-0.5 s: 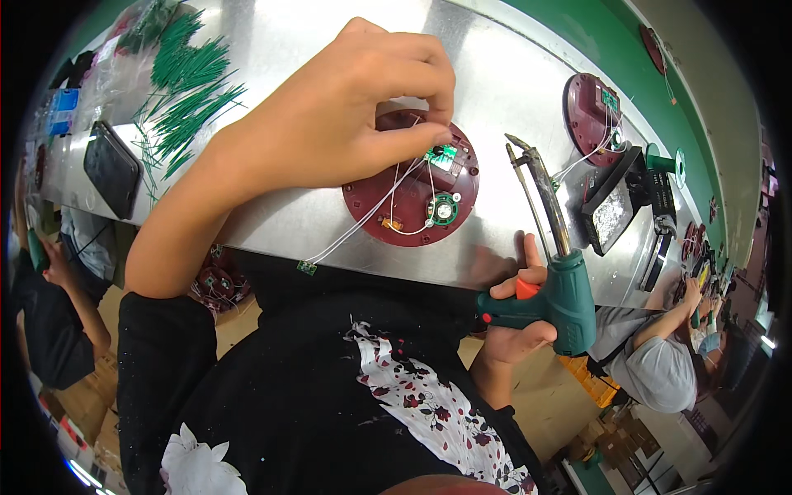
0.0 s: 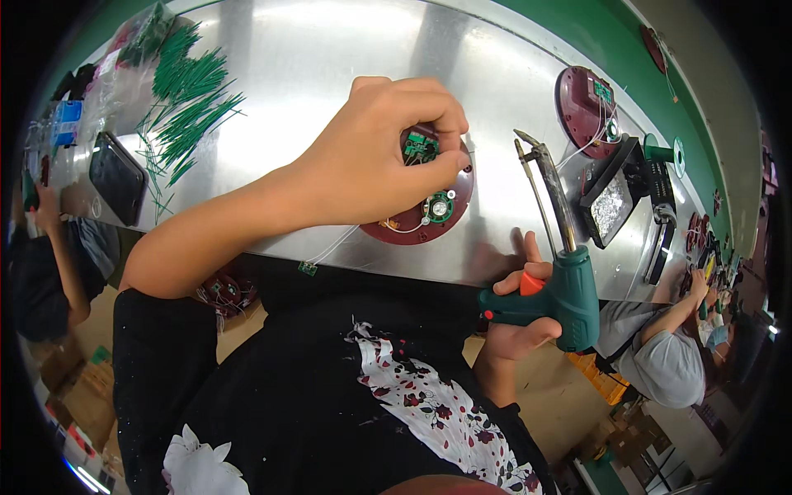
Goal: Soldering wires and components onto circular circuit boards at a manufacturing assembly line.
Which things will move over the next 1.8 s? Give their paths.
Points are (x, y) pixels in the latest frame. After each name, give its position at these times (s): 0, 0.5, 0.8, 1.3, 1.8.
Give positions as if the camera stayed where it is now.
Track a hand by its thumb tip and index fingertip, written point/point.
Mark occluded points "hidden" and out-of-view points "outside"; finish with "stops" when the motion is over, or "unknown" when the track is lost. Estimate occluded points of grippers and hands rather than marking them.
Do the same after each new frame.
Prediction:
green soldering gun: (568, 292) (544, 294) (542, 295) (560, 300) (561, 304)
left hand: (454, 164)/(443, 152) (433, 168)/(417, 159) (433, 168)/(417, 159) (437, 169)/(417, 165) (432, 174)/(418, 161)
right hand: (560, 338)/(530, 255) (536, 341)/(502, 268) (529, 335)/(503, 265) (542, 346)/(517, 268) (544, 347)/(517, 268)

